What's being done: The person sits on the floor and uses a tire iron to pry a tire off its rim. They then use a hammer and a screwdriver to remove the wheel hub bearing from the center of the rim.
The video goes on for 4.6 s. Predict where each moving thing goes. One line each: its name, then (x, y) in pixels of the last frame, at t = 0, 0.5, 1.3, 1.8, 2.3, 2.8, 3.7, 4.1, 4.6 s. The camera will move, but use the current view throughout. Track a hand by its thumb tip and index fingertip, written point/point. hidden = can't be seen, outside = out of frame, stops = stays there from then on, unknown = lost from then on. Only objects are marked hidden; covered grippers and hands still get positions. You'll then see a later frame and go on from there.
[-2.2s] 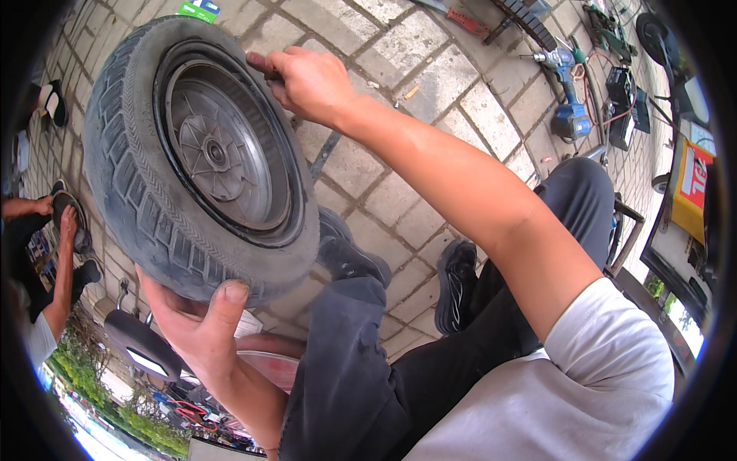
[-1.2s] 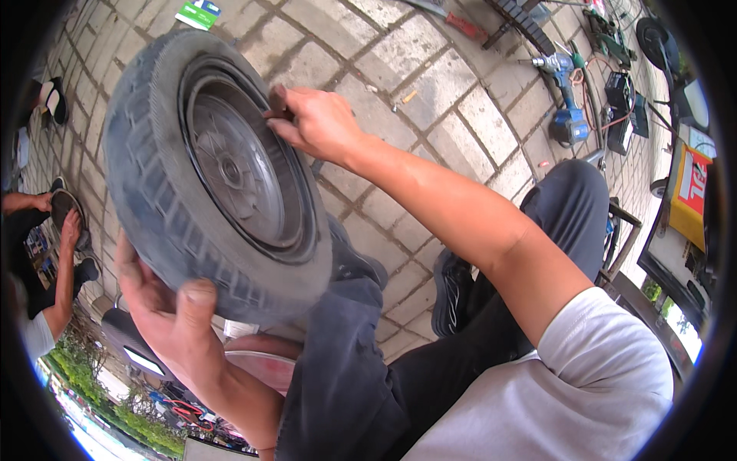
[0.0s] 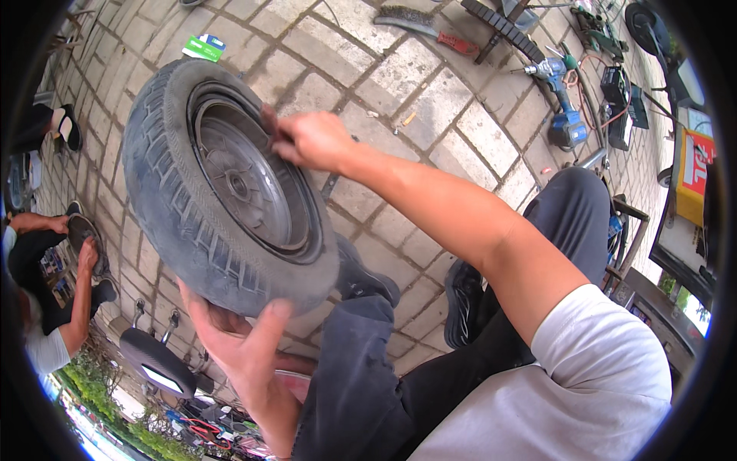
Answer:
scooter wheel with black tire: (228, 189) (248, 214) (237, 205) (237, 204) (237, 198) (236, 196) (234, 192) (233, 190) (217, 182)
small paintbrush with reddish handle: (272, 124) (311, 161) (266, 183) (290, 128) (261, 166) (264, 154) (277, 175) (294, 117) (316, 118)
left hand: (282, 308)/(190, 261) (227, 304)/(173, 241) (222, 306)/(167, 240) (223, 314)/(167, 243) (216, 306)/(176, 243) unknown
right hand: (278, 159)/(282, 148) (309, 181)/(306, 174) (286, 179)/(272, 165) (289, 152)/(290, 142) (289, 178)/(286, 168) (292, 180)/(292, 169) (293, 191)/(295, 181) (295, 155)/(299, 149) (302, 151)/(303, 143)

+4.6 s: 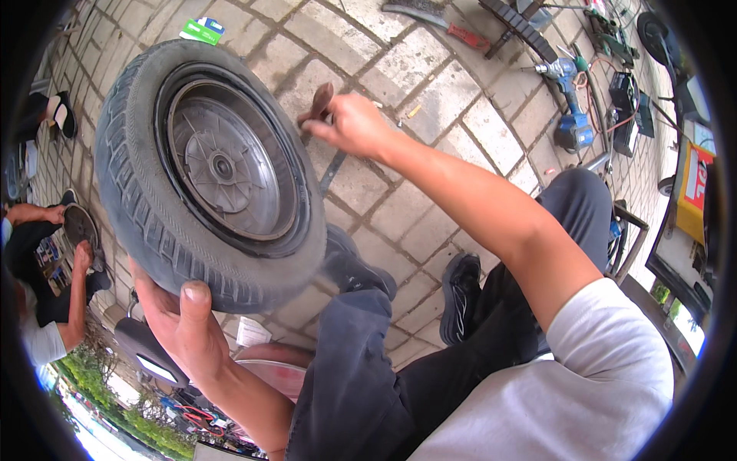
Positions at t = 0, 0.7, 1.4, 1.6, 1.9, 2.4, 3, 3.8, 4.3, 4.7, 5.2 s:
scooter wheel with black tire: (212, 175) (220, 169) (237, 205) (236, 202) (235, 205) (236, 201) (222, 174) (229, 202) (225, 184) (213, 171) (242, 206)
small paintbrush with reddish handle: (319, 106) (290, 114) (303, 123) (271, 175) (275, 163) (280, 192) (301, 108) (285, 116) (296, 102) (326, 96) (290, 167)
left hand: (192, 286)/(143, 232) (266, 291)/(182, 240) (243, 319)/(173, 244) (240, 318)/(170, 241) (237, 315)/(168, 237) (229, 307)/(164, 228) (258, 296)/(201, 244) (247, 312)/(196, 248) (214, 284)/(178, 223) (244, 288)/(171, 233) (270, 310)/(188, 251)
right hand: (303, 139)/(304, 131) (288, 142)/(295, 133) (303, 151)/(303, 142) (291, 185)/(289, 175) (289, 168)/(289, 161) (285, 166)/(279, 158) (293, 130)/(303, 125) (287, 148)/(287, 140) (285, 129)/(287, 123) (312, 111)/(317, 103) (298, 189)/(300, 178)

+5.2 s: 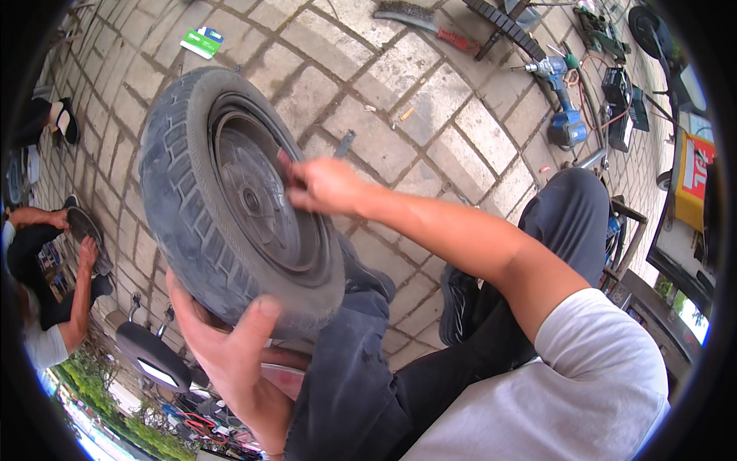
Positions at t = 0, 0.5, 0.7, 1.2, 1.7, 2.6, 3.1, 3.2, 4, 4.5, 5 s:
scooter wheel with black tire: (241, 202) (237, 200) (235, 195) (235, 172) (239, 202) (226, 166) (241, 189) stops
small paintbrush with reddish handle: (288, 171) (284, 196) (285, 172) (298, 114) (295, 149) (316, 125) (292, 176) (294, 162) (263, 145) (259, 139) (262, 147)
left hand: (266, 299)/(189, 245) (237, 280)/(176, 228) (250, 288)/(180, 231) (254, 275)/(160, 222) (261, 295)/(179, 246) (271, 274)/(181, 228) (245, 295)/(164, 225) (241, 288)/(163, 220) (231, 280)/(162, 205) unknown
right hand: (296, 191)/(297, 181) (293, 186)/(280, 180) (288, 171)/(281, 165) (292, 126)/(287, 117) (293, 171)/(288, 161) (312, 142)/(310, 130) (294, 167)/(284, 163) (295, 161)/(288, 156) (268, 153)/(260, 143) (274, 163)/(274, 150) (299, 158)/(294, 150)

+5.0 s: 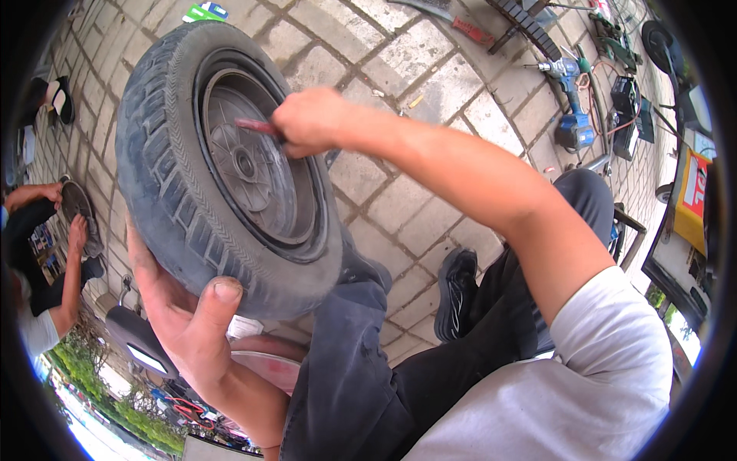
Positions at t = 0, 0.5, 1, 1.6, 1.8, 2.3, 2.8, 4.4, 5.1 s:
scooter wheel with black tire: (229, 169) (230, 165) (229, 161) (225, 122) (221, 117) (225, 185) (226, 173) (391, 119) (396, 128)
small paintbrush with reddish handle: (260, 128) (284, 104) (302, 96) (291, 86) (273, 106) (306, 84) (388, 88) (528, 120) (528, 120)
left hand: (221, 283)/(149, 198) (219, 272)/(145, 193) (213, 260)/(143, 182) (269, 249)/(181, 183) (255, 224)/(193, 183) (166, 271)/(154, 230) (147, 242)/(129, 209) (284, 217)/(225, 148) (376, 233)/(344, 173)
right hand: (299, 141)/(294, 132) (300, 116)/(302, 109) (296, 111)/(296, 105) (286, 94)/(295, 89) (269, 124)/(274, 117) (286, 107)/(292, 98) (389, 112)/(401, 106) (509, 130)/(472, 128) (475, 116)/(474, 133)

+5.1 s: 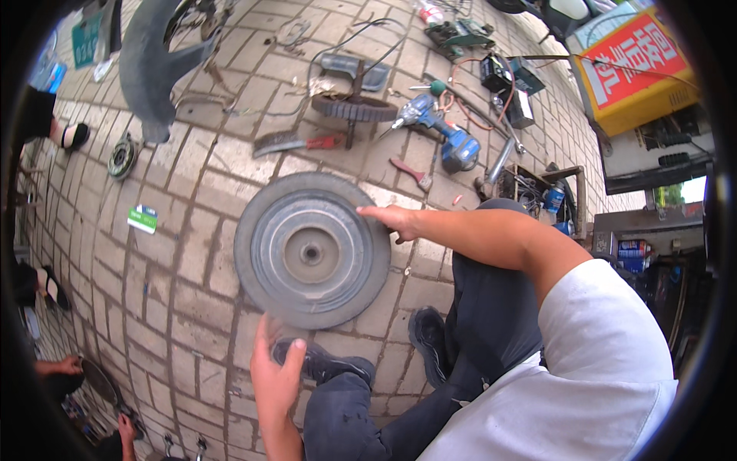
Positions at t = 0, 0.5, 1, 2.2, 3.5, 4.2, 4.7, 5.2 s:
long-handled metal hammer: hidden hidden (496, 340) (496, 340) hidden (533, 230) (562, 186) (479, 217)
green-handled screwdriver: hidden hidden hidden (518, 342) hidden (419, 214) (291, 186) (291, 231)
left hand: (301, 344)/(268, 313) (228, 328)/(199, 304) (318, 268)/(263, 202) (363, 142)/(329, 121) (436, 216)/(425, 203) (458, 221)/(457, 172) (302, 156)/(290, 135) (309, 225)/(300, 206)
right hand: (356, 211)/(374, 217) (301, 256)/(291, 242) (253, 225)/(254, 215) (365, 182)/(362, 166) (512, 294)/(515, 287) (464, 239)/(454, 193) (492, 162)/(493, 135) (467, 233)/(471, 224)

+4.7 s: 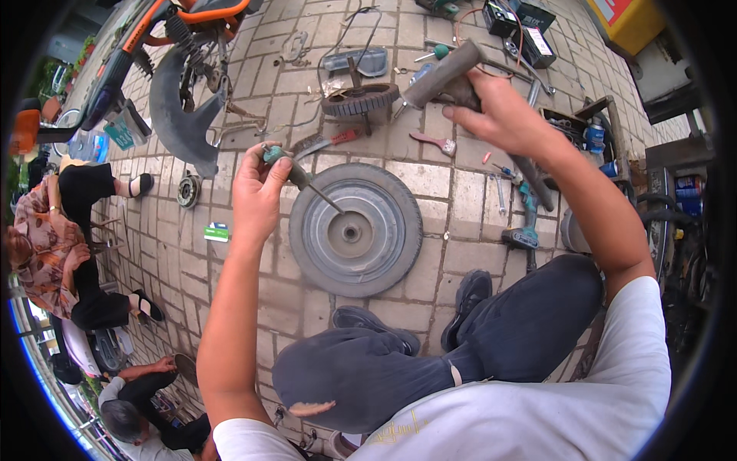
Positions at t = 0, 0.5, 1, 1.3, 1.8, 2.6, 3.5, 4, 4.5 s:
long-handled metal hammer: (484, 124) (465, 171) (487, 196) (491, 199) (467, 195) (503, 157) (489, 191) (461, 194) (458, 194)
green-handled screwdriver: (299, 177) (327, 209) stops
left hand: (286, 159)/(279, 145) (321, 203)/(312, 190) (326, 198)/(321, 185) (324, 198)/(320, 186) (321, 194)/(317, 180) (319, 193)/(315, 179) (321, 192)/(317, 179) (320, 196)/(316, 183) (326, 196)/(321, 183)
right hand: (450, 116)/(456, 88) (479, 187)/(487, 177) (495, 184)/(475, 183) (493, 152)/(477, 181) (474, 207)/(481, 214) (520, 121)/(483, 143) (540, 105)/(482, 131) (511, 117)/(460, 148) (510, 126)/(472, 151)

